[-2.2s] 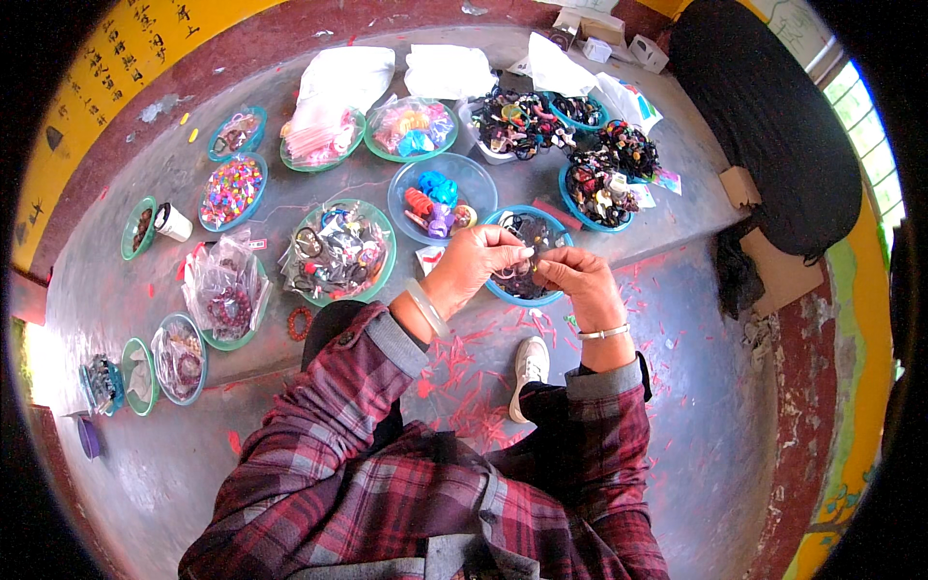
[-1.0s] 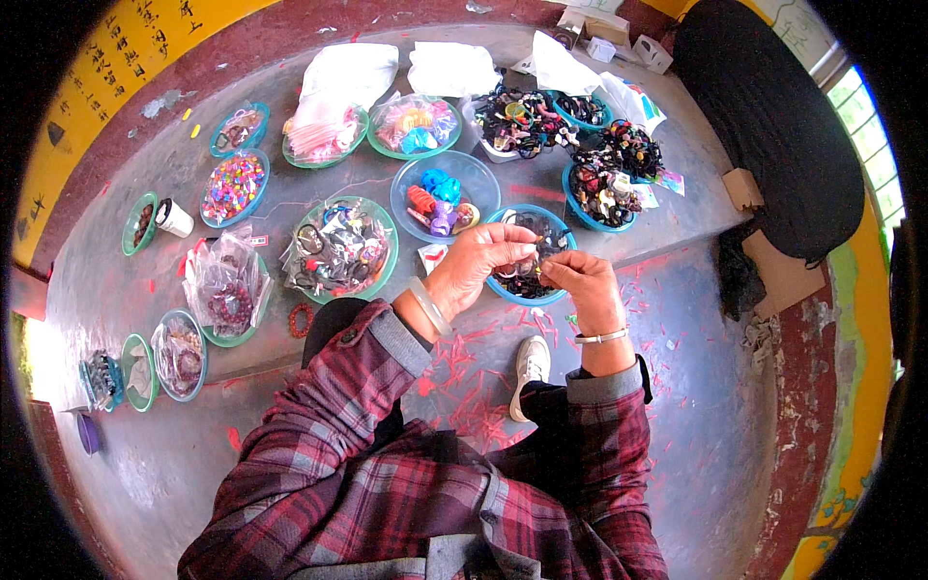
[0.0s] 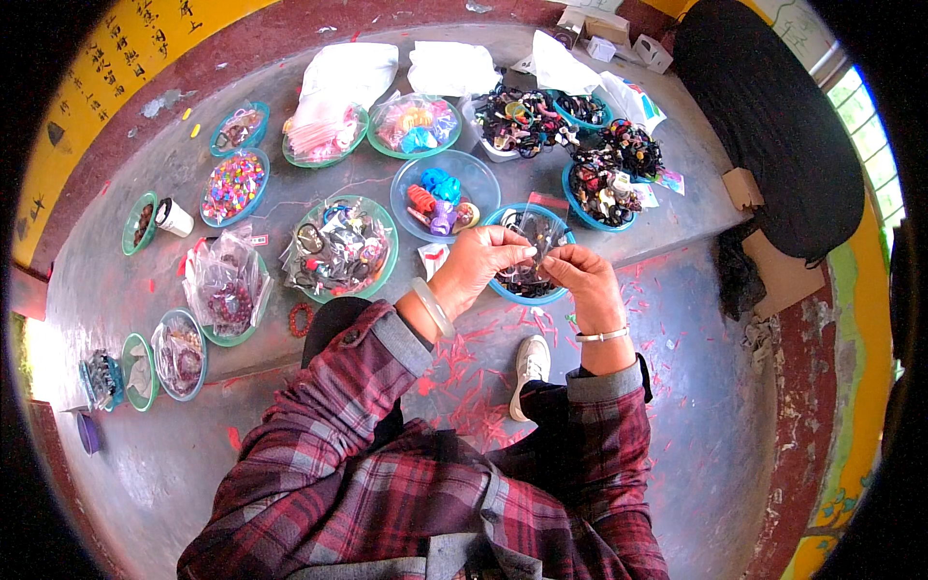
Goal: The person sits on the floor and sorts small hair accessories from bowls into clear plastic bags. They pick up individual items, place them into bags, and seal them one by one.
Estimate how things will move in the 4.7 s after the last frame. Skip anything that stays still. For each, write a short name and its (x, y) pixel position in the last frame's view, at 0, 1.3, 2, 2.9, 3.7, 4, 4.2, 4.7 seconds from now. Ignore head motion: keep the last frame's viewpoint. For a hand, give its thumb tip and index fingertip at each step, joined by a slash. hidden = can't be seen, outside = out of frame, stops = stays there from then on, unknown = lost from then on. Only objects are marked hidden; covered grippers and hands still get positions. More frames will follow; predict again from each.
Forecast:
small clear plastic bag with red strip: (539, 246) (546, 251) (538, 268) (542, 260) (525, 265) (508, 260) (513, 258) (476, 217)
left hand: (526, 250)/(530, 250) (529, 257)/(535, 257) (540, 270)/(548, 265) (529, 276)/(538, 275) (531, 256)/(537, 257) (517, 244)/(527, 252) (518, 247)/(520, 253) (469, 192)/(481, 193)
right hand: (549, 261)/(546, 261) (558, 265)/(563, 245) (552, 265)/(551, 256) (555, 270)/(551, 262) (539, 276)/(530, 233) (528, 276)/(516, 225) (533, 271)/(523, 222) (596, 229)/(596, 215)

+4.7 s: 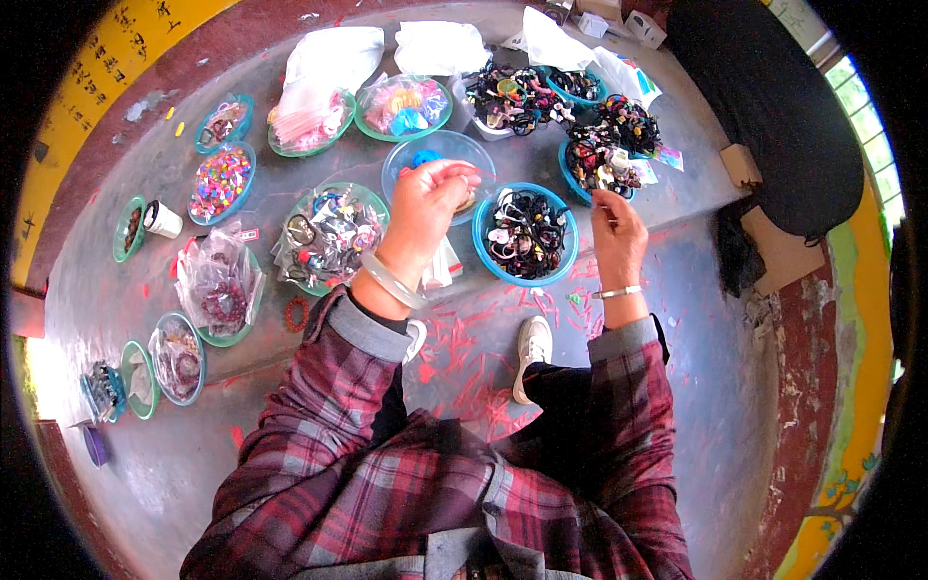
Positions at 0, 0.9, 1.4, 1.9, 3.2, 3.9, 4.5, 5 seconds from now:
small clear plastic bag with red strip: (473, 200) (498, 199) (501, 199) (497, 201) (504, 205) (506, 212) (510, 221) (516, 239)
hair tie with green and red beads and pink tag: hidden hidden hidden hidden (570, 208) (561, 231) (577, 221) (549, 219)
pale pink ring hair tie: hidden hidden (549, 199) hidden (544, 239) (544, 239) (544, 239) hidden
left hand: (464, 175)/(477, 175) (482, 183)/(494, 184) (486, 181)/(496, 185) (481, 189)/(492, 188) (489, 189)/(497, 192) (494, 196)/(504, 198) (504, 211)/(509, 214) (513, 224)/(512, 231)
right hand: (598, 209)/(597, 195) (527, 217)/(526, 221) (565, 200)/(557, 204) (524, 235)/(527, 227) (588, 193)/(582, 191) (574, 210)/(558, 205) (581, 208)/(574, 200) (557, 226)/(559, 221)

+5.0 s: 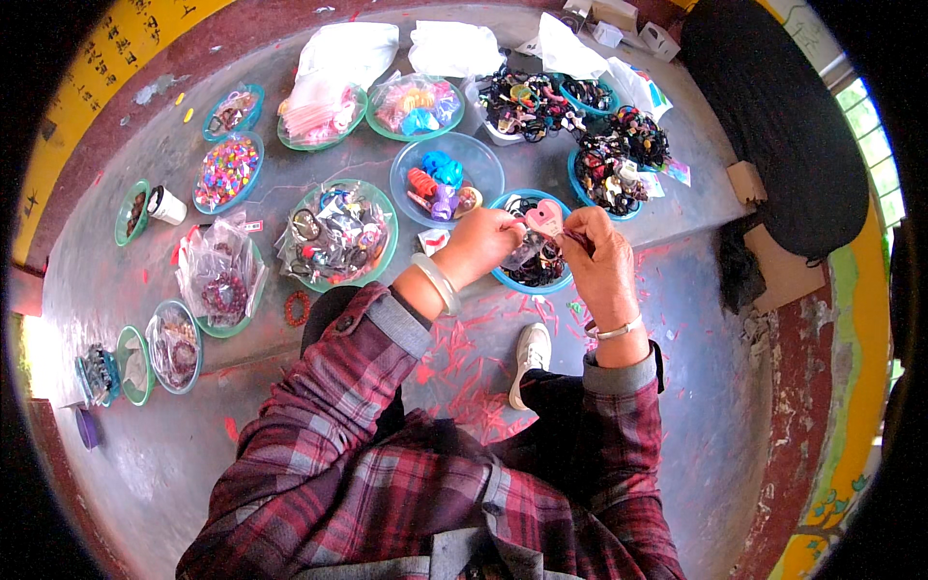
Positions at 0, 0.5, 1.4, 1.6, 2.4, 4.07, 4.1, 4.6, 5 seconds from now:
hair tie with green and red beads and pink tag: (560, 229) (553, 241) (564, 245) (557, 247) (563, 233) (541, 249) (541, 249) (564, 234) (570, 231)
left hand: (523, 232)/(521, 238) (529, 240)/(536, 244) (541, 248)/(545, 243) (544, 253)/(547, 246) (526, 214)/(546, 218) (536, 235)/(547, 239) (536, 234)/(545, 239) (539, 237)/(535, 253) (540, 240)/(549, 240)
right hand: (567, 236)/(570, 231) (569, 245)/(562, 240) (563, 252)/(560, 230) (564, 257)/(558, 238) (567, 245)/(575, 222) (543, 254)/(552, 226) (544, 255)/(552, 226) (561, 245)/(562, 227) (566, 239)/(567, 226)

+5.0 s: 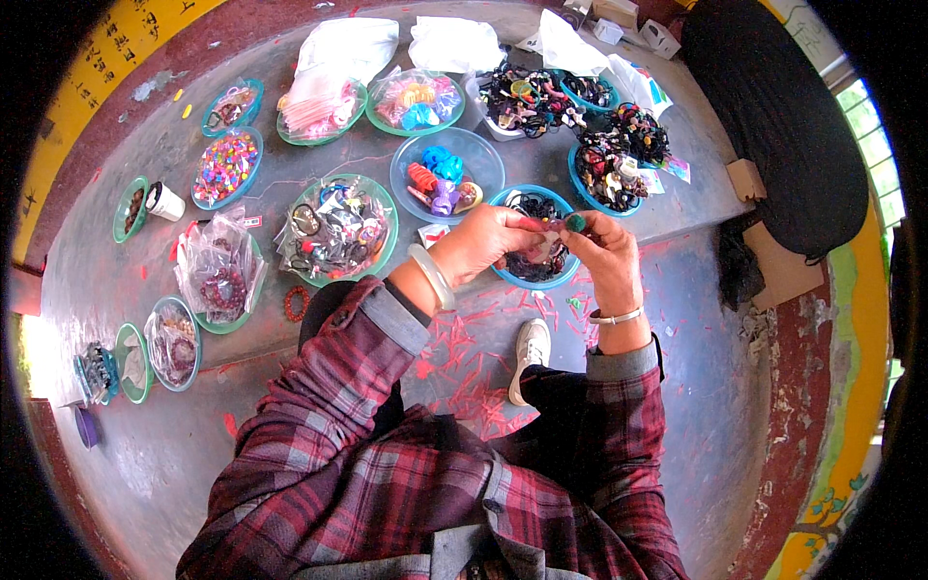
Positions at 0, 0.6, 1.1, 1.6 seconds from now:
hair tie with green and red beads and pink tag: (570, 226) (559, 228) (554, 229) (544, 239)

